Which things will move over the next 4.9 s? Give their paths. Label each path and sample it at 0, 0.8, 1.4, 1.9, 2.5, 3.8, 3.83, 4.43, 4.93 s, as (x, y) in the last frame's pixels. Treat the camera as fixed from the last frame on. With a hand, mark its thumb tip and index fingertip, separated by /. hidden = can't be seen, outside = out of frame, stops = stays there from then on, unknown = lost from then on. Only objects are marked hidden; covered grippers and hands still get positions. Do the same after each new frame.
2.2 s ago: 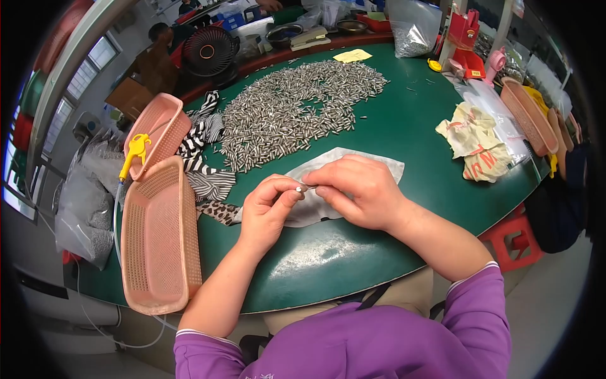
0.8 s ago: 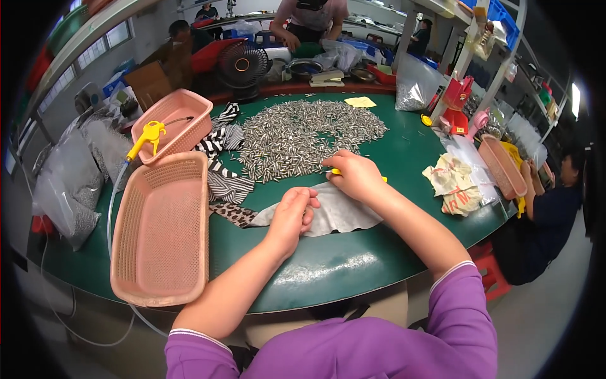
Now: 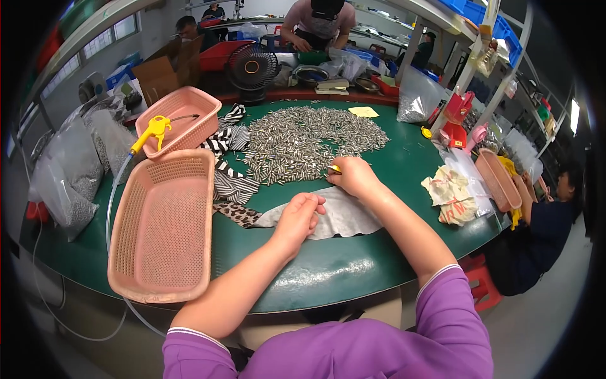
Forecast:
yellow utility knife: (337, 169) (350, 193) (355, 195) (345, 201) hidden hidden hidden hidden (348, 200)
small metal cylinder: hidden (327, 195) (317, 202) stops
left hand: (315, 195)/(322, 201) (322, 202)/(323, 200) (317, 208)/(315, 202) (314, 203)/(312, 197) (315, 204)/(313, 200) (316, 202)/(314, 201) (317, 202)/(314, 201) (316, 203)/(314, 201) (313, 199)/(317, 202)
right hand: (331, 180)/(335, 173) (334, 194)/(331, 186) (336, 199)/(333, 175) (333, 203)/(328, 191) (332, 205)/(327, 195) (335, 201)/(331, 192) (334, 202)/(330, 193) (333, 204)/(328, 193) (338, 202)/(329, 190)

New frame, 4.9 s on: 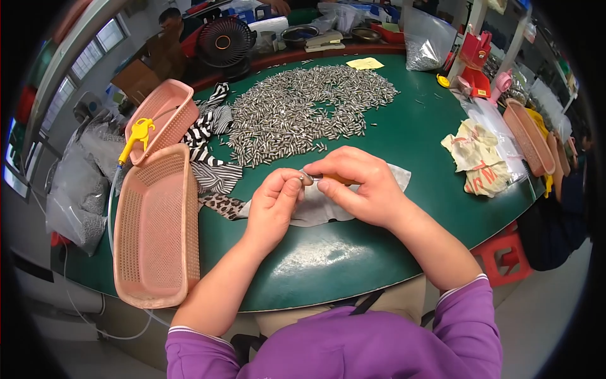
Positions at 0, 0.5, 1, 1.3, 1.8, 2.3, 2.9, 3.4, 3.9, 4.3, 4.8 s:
yellow utility knife: (339, 178) hidden hidden hidden hidden hidden (401, 171) (357, 152) (340, 141) (346, 132) (355, 176)
small metal cylinder: (302, 178) (307, 183) (306, 181) (306, 182) (304, 180) (307, 184) (314, 191) hidden hidden hidden hidden
left hand: (297, 180)/(305, 183) (301, 181)/(306, 185) (301, 180)/(305, 186) (301, 181)/(303, 185) (299, 178)/(303, 184) (302, 183)/(307, 189) (310, 188)/(313, 193) (293, 171)/(296, 174) (296, 169)/(307, 168) (306, 170)/(316, 169) (320, 180)/(323, 174)
right hand: (326, 182)/(312, 168) (323, 186)/(311, 173) (322, 184)/(311, 172) (322, 186)/(309, 175) (321, 185)/(310, 174) (325, 176)/(314, 164) (331, 166)/(323, 153) (348, 151)/(345, 146) (334, 145)/(335, 140) (337, 137)/(336, 130) (334, 175)/(327, 169)

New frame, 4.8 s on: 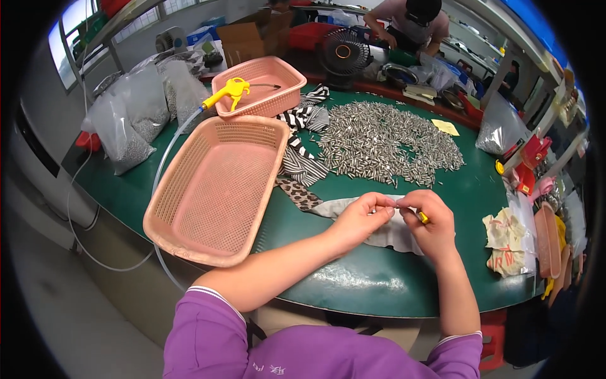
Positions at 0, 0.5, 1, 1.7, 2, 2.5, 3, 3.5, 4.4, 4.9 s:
yellow utility knife: (422, 217) (420, 206) (415, 214) hidden hidden hidden hidden hidden (450, 224) (451, 223)
small metal cylinder: (395, 206) (387, 206) stops
left hand: (391, 208)/(393, 205) (383, 207)/(384, 204) (379, 202)/(379, 199) (380, 203)/(380, 202) (379, 202)/(378, 199) (382, 203)/(382, 207) (378, 197)/(379, 204) (379, 198)/(379, 206) (378, 197)/(379, 207) (381, 204)/(381, 204)
right hand: (405, 210)/(405, 202) (401, 211)/(404, 182) (400, 211)/(397, 197) (401, 205)/(399, 192) (397, 210)/(393, 196) (404, 202)/(404, 190) (400, 210)/(396, 198) (398, 212)/(394, 200) (397, 212)/(394, 199) (402, 208)/(399, 196)

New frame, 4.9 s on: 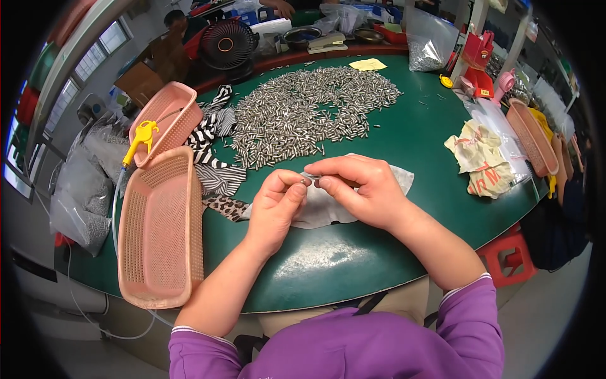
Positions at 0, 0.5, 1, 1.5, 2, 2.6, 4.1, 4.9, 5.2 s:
yellow utility knife: (393, 174) (395, 171) (396, 169) (395, 170) (393, 170) hidden (356, 147) (380, 135) (350, 145)
left hand: (302, 185)/(305, 184) (303, 189)/(301, 184) (304, 187)/(305, 187) (298, 183)/(305, 186) (300, 186)/(310, 195) (297, 183)/(306, 192) (298, 179)/(307, 185) (275, 164)/(308, 169) (308, 181)/(314, 172)
right hand: (323, 182)/(314, 171) (321, 187)/(310, 176) (326, 178)/(315, 167) (322, 188)/(311, 177) (323, 185)/(312, 173) (322, 188)/(309, 177) (340, 153)/(341, 144) (335, 150)/(330, 148) (333, 150)/(330, 143)

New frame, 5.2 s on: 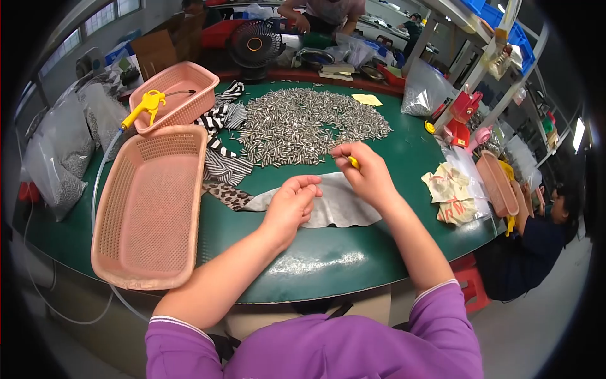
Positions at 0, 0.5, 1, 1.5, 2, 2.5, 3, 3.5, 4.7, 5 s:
yellow utility knife: (354, 162) (354, 191) (349, 189) (371, 189) (391, 190) (346, 187) hidden hidden (390, 193) hidden
small metal cylinder: (335, 157) (327, 196) (319, 186) stops
left hand: (313, 185)/(317, 179) (322, 192)/(325, 185) (313, 186)/(314, 182) (311, 186)/(312, 182) (315, 186)/(317, 188) (310, 179)/(314, 188) (311, 183)/(313, 193) (310, 180)/(315, 193) (313, 184)/(315, 198) (316, 186)/(316, 190)
right hand: (339, 163)/(337, 157) (334, 193)/(332, 183) (338, 189)/(331, 176) (332, 193)/(328, 181) (335, 190)/(329, 176) (339, 190)/(329, 175) (334, 195)/(326, 182) (335, 192)/(325, 180) stops

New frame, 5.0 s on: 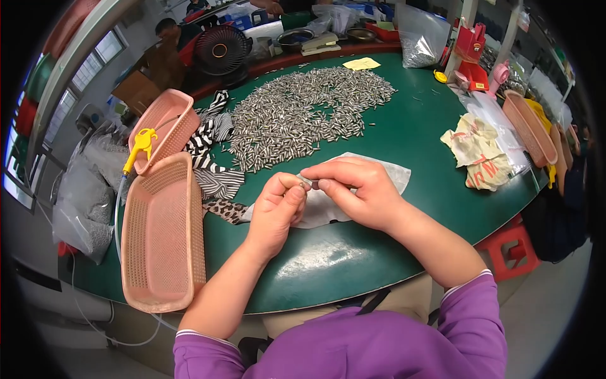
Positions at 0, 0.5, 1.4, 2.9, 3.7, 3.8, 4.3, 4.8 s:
yellow utility knife: hidden hidden (341, 153) hidden hidden (394, 174) (391, 166) hidden
left hand: (299, 186)/(304, 189) (299, 189)/(298, 187) (294, 175)/(297, 174) (303, 190)/(303, 185) (304, 189)/(303, 188) (303, 189)/(302, 187) (308, 197)/(308, 195) (301, 190)/(301, 189)
right hand: (322, 184)/(309, 173) (321, 190)/(306, 179) (331, 155)/(326, 147) (330, 183)/(316, 172) (323, 191)/(313, 184) (323, 192)/(313, 183) (326, 191)/(312, 179) (322, 195)/(310, 183)

